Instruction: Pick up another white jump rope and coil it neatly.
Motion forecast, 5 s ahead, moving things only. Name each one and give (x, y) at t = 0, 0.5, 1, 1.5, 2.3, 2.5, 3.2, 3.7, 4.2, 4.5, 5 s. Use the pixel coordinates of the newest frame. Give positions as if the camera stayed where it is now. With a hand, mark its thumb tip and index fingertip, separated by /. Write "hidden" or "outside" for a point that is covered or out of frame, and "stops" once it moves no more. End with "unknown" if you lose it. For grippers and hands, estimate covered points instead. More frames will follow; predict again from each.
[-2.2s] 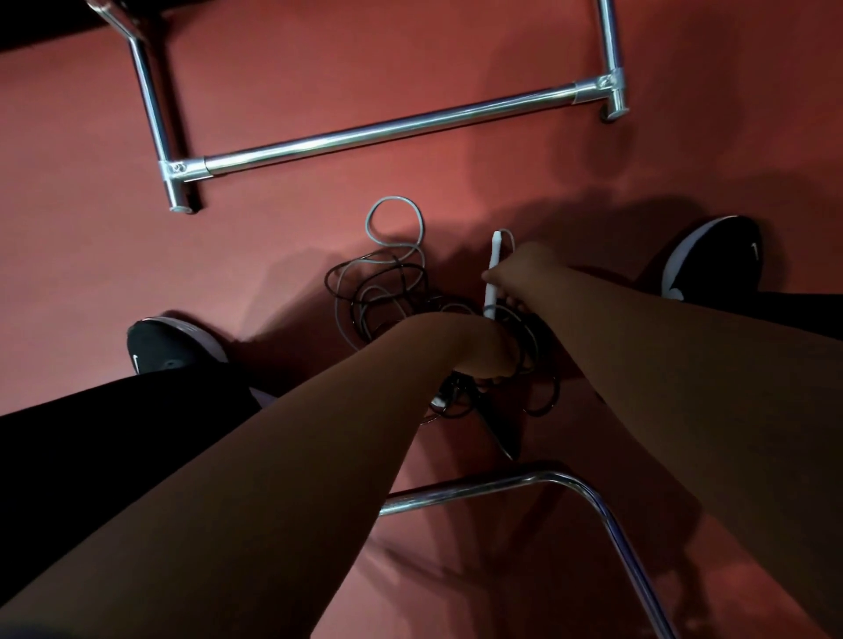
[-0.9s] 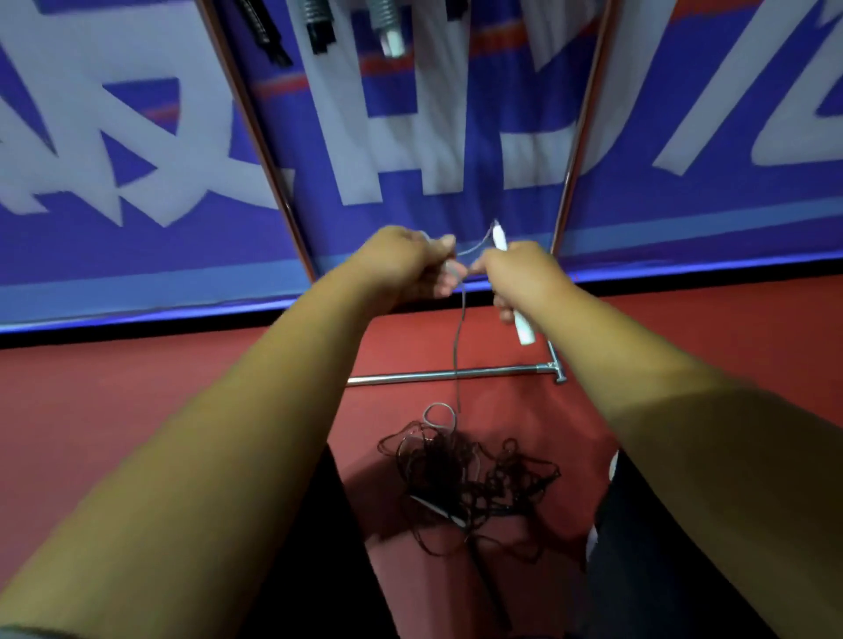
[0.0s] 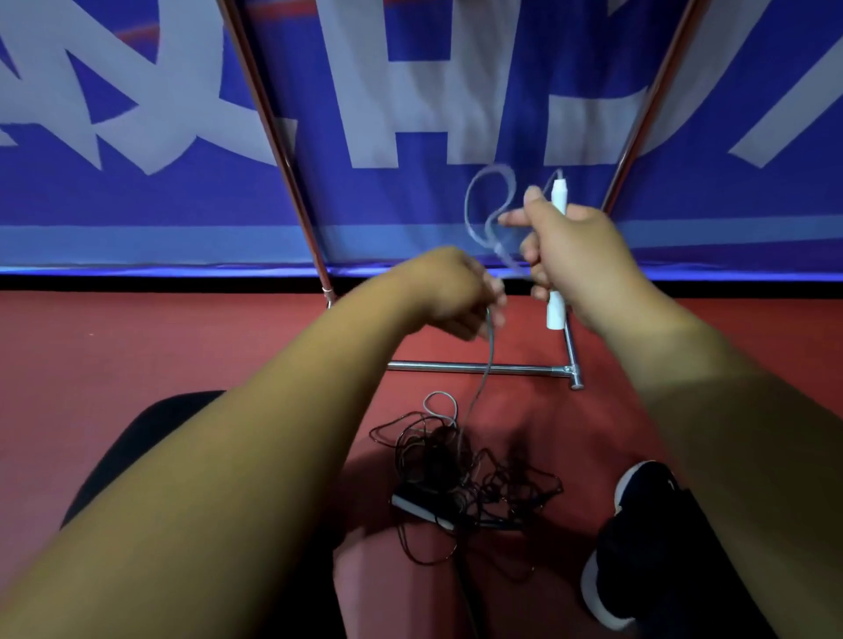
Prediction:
white jump rope with gray cord: (557, 253) (515, 305) (559, 260) (528, 294) (524, 327) (540, 281) (531, 321) (574, 252) (556, 280) (524, 309) (560, 266)
left hand: (494, 289)/(501, 309) (423, 199)/(443, 206) (479, 294)/(485, 315) (452, 236)/(470, 237) (430, 185)/(455, 206) (458, 275)/(484, 277) (427, 205)/(451, 220) (501, 352)/(510, 352) (490, 226)/(499, 248) (427, 199)/(452, 212) (492, 311)/(502, 337)
right hand: (531, 192)/(503, 221) (475, 263)/(465, 287) (545, 212)/(518, 219) (490, 247)/(481, 274) (475, 292)/(465, 314) (508, 235)/(495, 248) (481, 288)/(468, 309) (564, 205)/(556, 199) (533, 240)/(511, 253) (482, 266)/(467, 285) (550, 220)/(523, 226)

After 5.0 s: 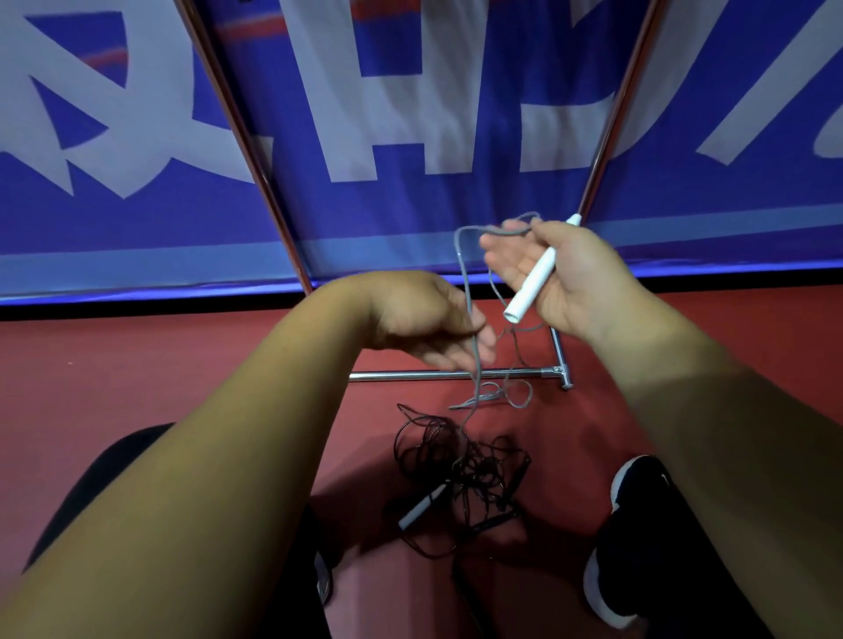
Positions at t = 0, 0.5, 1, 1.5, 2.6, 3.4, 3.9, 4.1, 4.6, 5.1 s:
white jump rope with gray cord: (540, 271) (509, 334) (524, 281) (497, 332) (475, 284) (490, 254) (485, 261) (491, 248) (530, 213) (564, 205)
left hand: (476, 319)/(487, 344) (381, 207)/(423, 233) (465, 333)/(480, 348) (401, 233)/(415, 235) (422, 242)/(442, 243) (452, 225)/(458, 232) (459, 240)/(463, 242) (453, 211)/(446, 223) (477, 336)/(491, 330) (448, 295)/(445, 309)
right hand: (528, 227)/(502, 233) (462, 302)/(450, 318) (504, 235)/(481, 241) (470, 277)/(448, 306) (444, 323)/(470, 294) (484, 278)/(474, 274) (460, 283)/(472, 293) (466, 264)/(474, 288) (499, 236)/(473, 228) (528, 211)/(514, 199)

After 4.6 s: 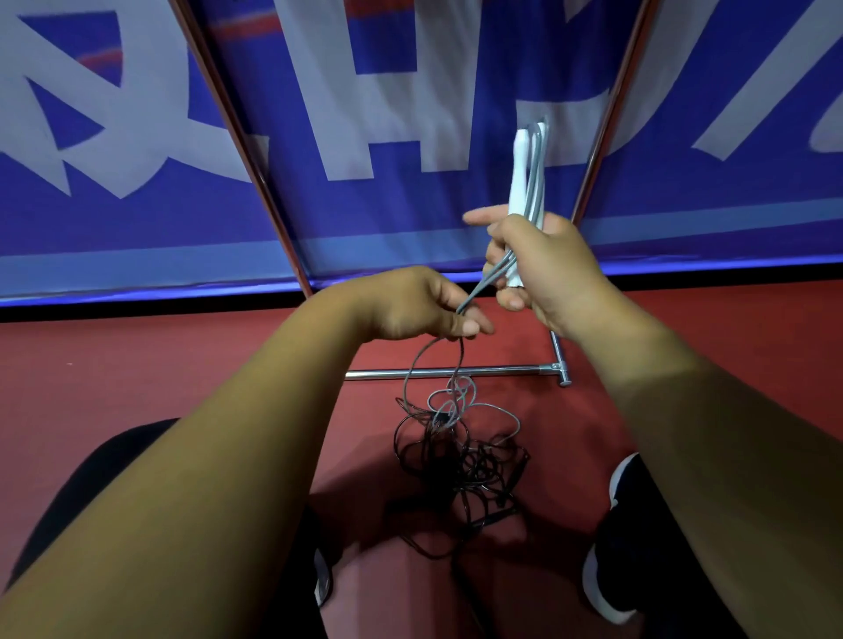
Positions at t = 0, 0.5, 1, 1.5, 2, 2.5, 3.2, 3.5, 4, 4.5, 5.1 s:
white jump rope with gray cord: (524, 208) (558, 200) (574, 203) (527, 209) (464, 278) (455, 381) (473, 257) (475, 260) (467, 251) (458, 254) (458, 264)
left hand: (473, 332)/(487, 326) (444, 292)/(441, 305) (467, 273)/(474, 302) (436, 285)/(432, 294) (413, 262)/(421, 261) (441, 326)/(452, 315) (419, 316)/(417, 334) (451, 287)/(455, 289) (454, 207)/(454, 214) (451, 214)/(435, 218) (414, 228)/(416, 228)
right hand: (493, 232)/(467, 225) (522, 207)/(508, 195) (529, 205)/(528, 191) (485, 227)/(472, 213) (448, 337)/(425, 322) (484, 425)/(476, 431) (451, 286)/(441, 278) (467, 287)/(466, 277) (455, 295)/(430, 283) (436, 298)/(439, 288) (447, 297)/(456, 288)

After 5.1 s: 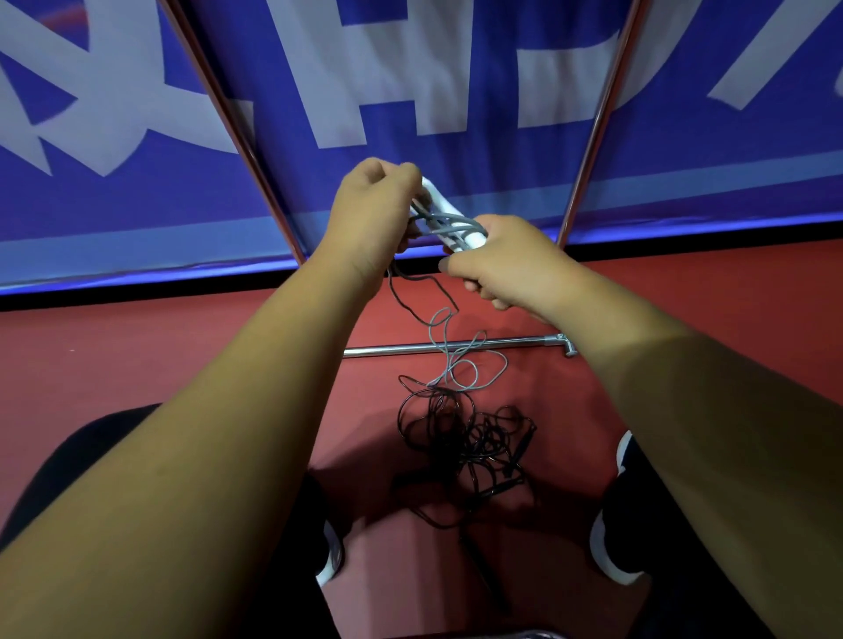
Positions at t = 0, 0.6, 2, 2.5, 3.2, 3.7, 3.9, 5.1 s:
white jump rope with gray cord: (458, 229) (458, 237) (466, 232) (476, 215) (440, 269) (465, 324) (481, 271) (451, 253)
left hand: (410, 191)/(412, 191) (418, 213)/(431, 198) (444, 191)/(437, 273) (446, 236)/(433, 269) (424, 287)/(430, 300) (452, 290)/(452, 289) (440, 304)/(438, 318) (439, 303)/(429, 313)
right hand: (447, 265)/(456, 255) (441, 266)/(442, 262) (469, 270)/(465, 265) (465, 250)/(459, 228) (453, 301)/(472, 318) (475, 353)/(477, 358) (483, 301)/(473, 287) (456, 273)/(456, 279)

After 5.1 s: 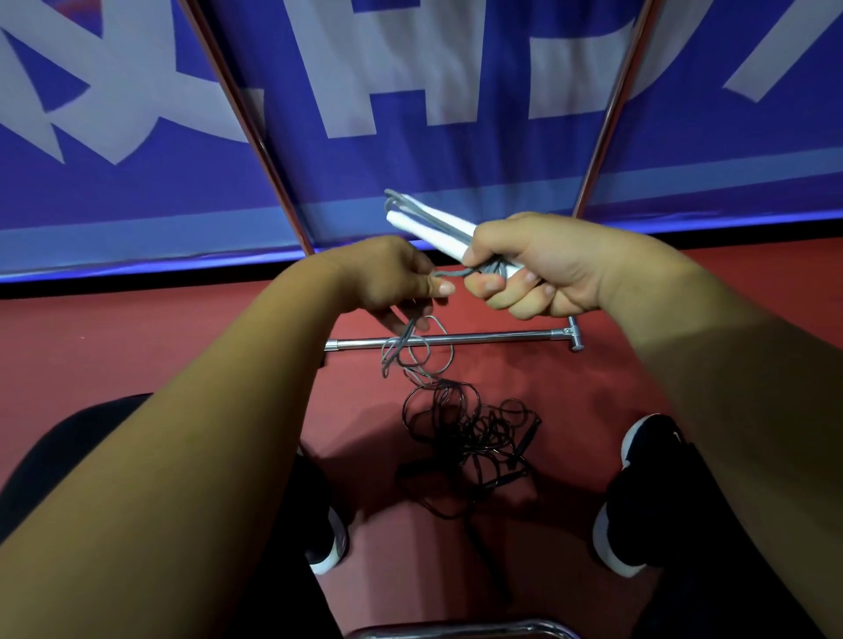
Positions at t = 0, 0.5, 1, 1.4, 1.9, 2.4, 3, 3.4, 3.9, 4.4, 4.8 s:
white jump rope with gray cord: (461, 241) (468, 327) (488, 241) (487, 196) (489, 198) (501, 194) (515, 185) (516, 176) (465, 204) (452, 303) (467, 320)
left hand: (448, 292)/(438, 303) (454, 273)/(468, 265) (441, 288)/(438, 294) (452, 222)/(467, 223) (421, 227)/(424, 244) (418, 187)/(446, 187) (432, 174)/(438, 188) (434, 252)/(424, 253) (435, 282)/(431, 304) (435, 267)/(452, 248) (444, 282)/(473, 268)
right hand: (466, 261)/(466, 267) (489, 346)/(490, 349) (485, 262)/(480, 263) (485, 226)/(474, 215) (474, 231)/(477, 219) (483, 223)/(482, 208) (526, 148)/(488, 189) (513, 148)/(484, 171) (459, 216)/(474, 227) (471, 324)/(457, 327) (482, 336)/(477, 339)

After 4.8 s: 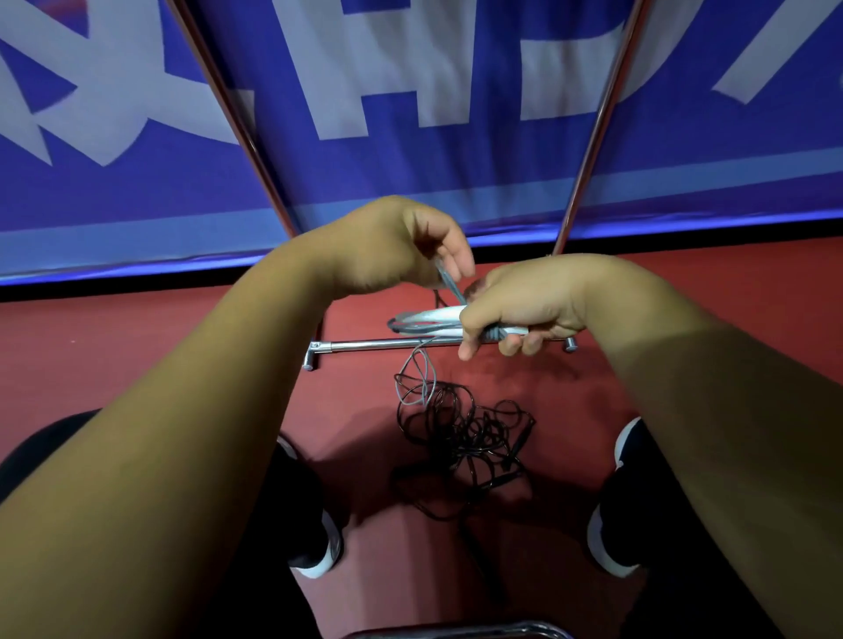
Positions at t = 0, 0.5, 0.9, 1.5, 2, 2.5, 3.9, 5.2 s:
white jump rope with gray cord: (458, 323) (462, 228) (480, 203) (485, 199) (470, 229) (466, 245) (465, 341) (491, 208)
left hand: (435, 285)/(464, 271) (432, 273)/(430, 295) (437, 222)/(458, 224) (447, 251)/(443, 249) (464, 228)/(452, 263) (470, 249)/(452, 280) (452, 297)/(458, 285) (428, 278)/(424, 260)
right hand: (473, 338)/(469, 341) (452, 249)/(450, 249) (477, 175)/(467, 213) (483, 162)/(465, 210) (458, 204)/(455, 237) (455, 231)/(451, 255) (461, 359)/(447, 384) (482, 173)/(477, 219)

